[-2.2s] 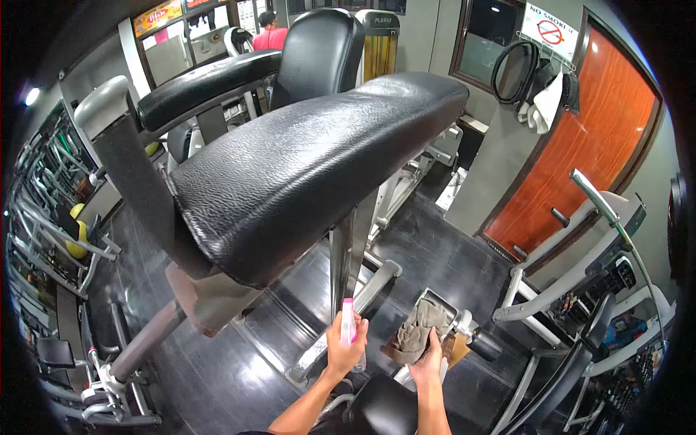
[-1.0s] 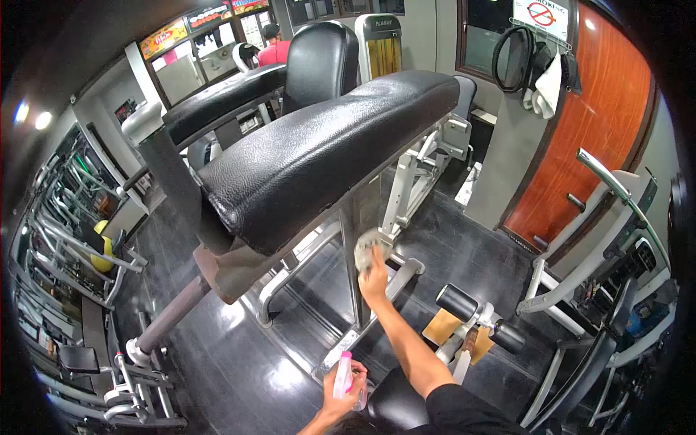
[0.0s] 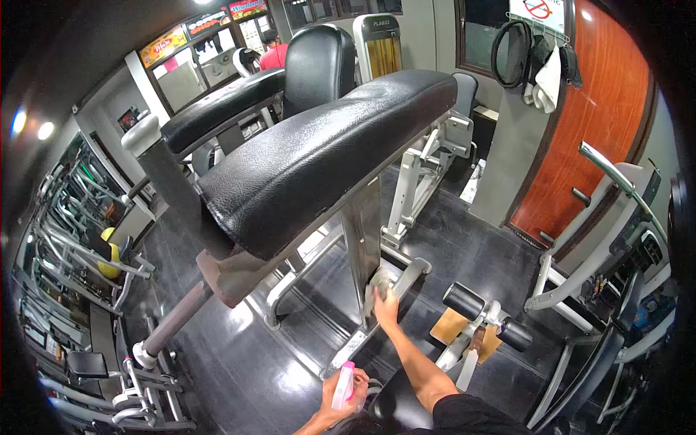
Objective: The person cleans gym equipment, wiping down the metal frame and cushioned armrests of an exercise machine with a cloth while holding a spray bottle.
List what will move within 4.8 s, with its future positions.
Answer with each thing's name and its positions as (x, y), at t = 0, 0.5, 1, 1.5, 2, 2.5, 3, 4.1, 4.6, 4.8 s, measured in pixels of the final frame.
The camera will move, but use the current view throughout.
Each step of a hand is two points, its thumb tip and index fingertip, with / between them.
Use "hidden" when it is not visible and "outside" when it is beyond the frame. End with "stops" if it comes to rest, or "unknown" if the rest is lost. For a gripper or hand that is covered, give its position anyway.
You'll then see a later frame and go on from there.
clear spray bottle with pink and white nozzle: (349, 389) (336, 403) (330, 412) (345, 402) (341, 379) (354, 364) (354, 359) (341, 429) (325, 431) (325, 425)
gray-beige cleaning cloth: (378, 289) (373, 226) (393, 218) (377, 278) (369, 224) (398, 189) (386, 239) (372, 298) (329, 221) (331, 225)
left hand: (365, 379)/(363, 374) (350, 392)/(348, 386) (345, 404)/(342, 396) (367, 396)/(365, 385) (359, 371)/(355, 362) (369, 355)/(367, 347) (369, 349)/(365, 341) (353, 417)/(350, 412) (341, 421)/(336, 413) (338, 414)/(332, 406)
right hand: (377, 286)/(381, 283) (366, 236)/(370, 218) (380, 228)/(382, 220) (375, 274)/(379, 270) (367, 243)/(376, 218) (400, 195)/(396, 192) (383, 222)/(380, 230) (375, 290)/(379, 289) (335, 224)/(320, 211) (334, 225)/(330, 218)

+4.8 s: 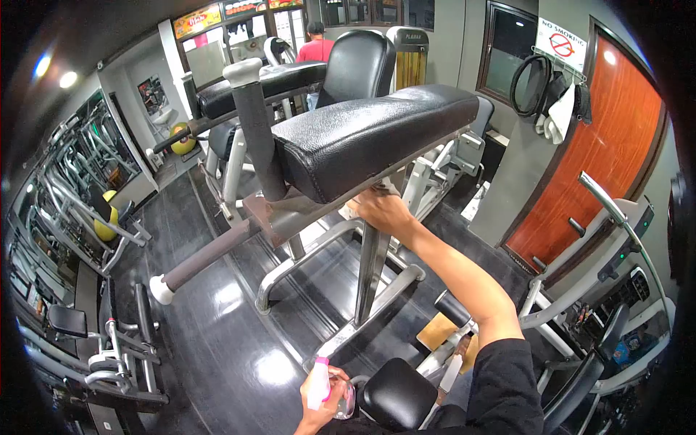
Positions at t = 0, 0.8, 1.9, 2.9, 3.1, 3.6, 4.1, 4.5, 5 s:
clear spray bottle with pink and white nozzle: (328, 390) (324, 389) (341, 380) (351, 377) (358, 377) (358, 374) (357, 371) (356, 373) (350, 378)
gray-beige cleaning cloth: (359, 202) (345, 244) (364, 285) (370, 259) (379, 258) (388, 233) (400, 196) (397, 258) (386, 234)
left hand: (342, 380)/(338, 371) (337, 379)/(332, 369) (354, 373)/(352, 366) (367, 372)/(365, 361) (375, 371)/(372, 361) (372, 367)/(368, 359) (372, 364)/(367, 356) (371, 366)/(367, 356) (366, 370)/(363, 362)
right hand: (361, 203)/(358, 196) (355, 248)/(337, 245) (354, 290)/(350, 288) (373, 274)/(370, 260) (384, 264)/(392, 245) (379, 252)/(386, 233) (386, 207)/(397, 179) (399, 252)/(397, 240) (420, 223)/(405, 216)

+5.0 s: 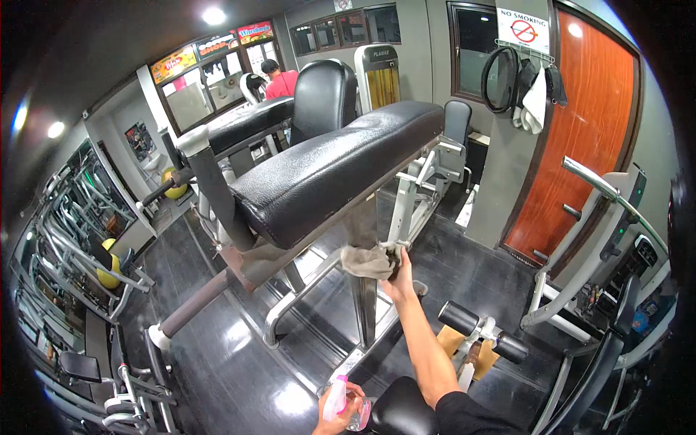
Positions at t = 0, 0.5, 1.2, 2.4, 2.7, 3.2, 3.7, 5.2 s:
clear spray bottle with pink and white nozzle: (346, 403) (345, 404) (345, 404) (336, 397) (341, 395) (328, 396) (331, 391) (338, 386)
gray-beige cleaning cloth: (370, 261) (379, 265) (397, 258) (367, 219) (371, 292) (401, 188) (391, 232) (361, 225)
left hand: (360, 394)/(358, 388) (361, 395)/(358, 389) (360, 397)/(358, 389) (349, 388)/(345, 380) (355, 387)/(352, 379) (341, 387)/(338, 380) (344, 383)/(342, 376) (353, 378)/(350, 369)
right hand: (401, 245)/(385, 240) (387, 267)/(383, 241) (407, 241)/(390, 241) (360, 219)/(377, 196) (368, 293)/(381, 276) (388, 188)/(382, 188) (378, 240)/(379, 230) (353, 216)/(366, 200)

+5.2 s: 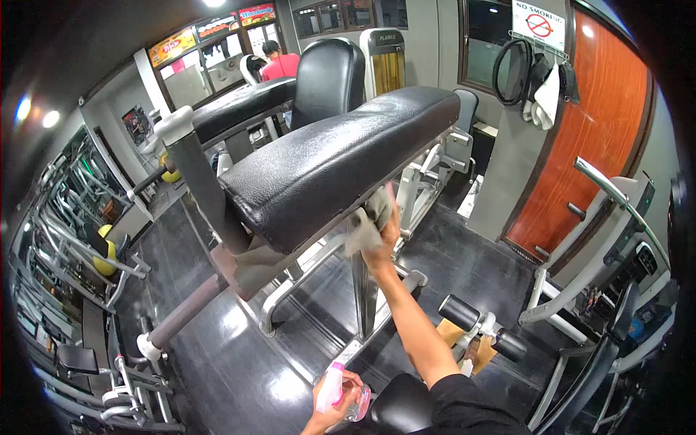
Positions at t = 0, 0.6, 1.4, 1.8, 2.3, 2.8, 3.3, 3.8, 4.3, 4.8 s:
clear spray bottle with pink and white nozzle: (340, 394) (339, 405) (328, 413) (307, 432) outside outside outside outside hidden hidden
gray-beige cleaning cloth: (370, 221) (377, 232) (355, 288) (349, 338) (390, 376) (391, 434) outside outside hidden hidden
left hand: (357, 385)/(354, 375) (356, 398)/(354, 389) (343, 405)/(339, 395) (320, 424)/(315, 417) outside outside outside outside unknown
right hand: (361, 211)/(375, 193) (367, 252)/(367, 245) (350, 291)/(347, 282) (351, 333)/(348, 322) (407, 373)/(395, 361) (413, 431)/(397, 424) outside outside unknown

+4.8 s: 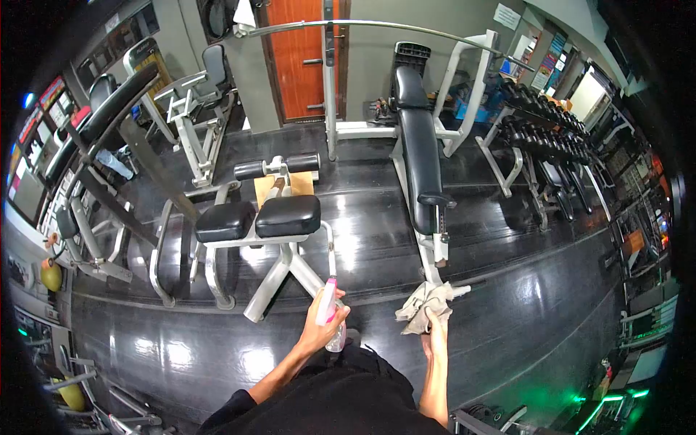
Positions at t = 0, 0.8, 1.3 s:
clear spray bottle with pink and white nozzle: (331, 313) (356, 220) (337, 206)
gray-beige cleaning cloth: (424, 307) (421, 212) (394, 183)
left hand: (348, 307)/(341, 292) (366, 214)/(359, 200) (344, 198)/(336, 191)
right hand: (427, 308)/(435, 295) (429, 212)/(426, 207) (403, 175)/(394, 175)

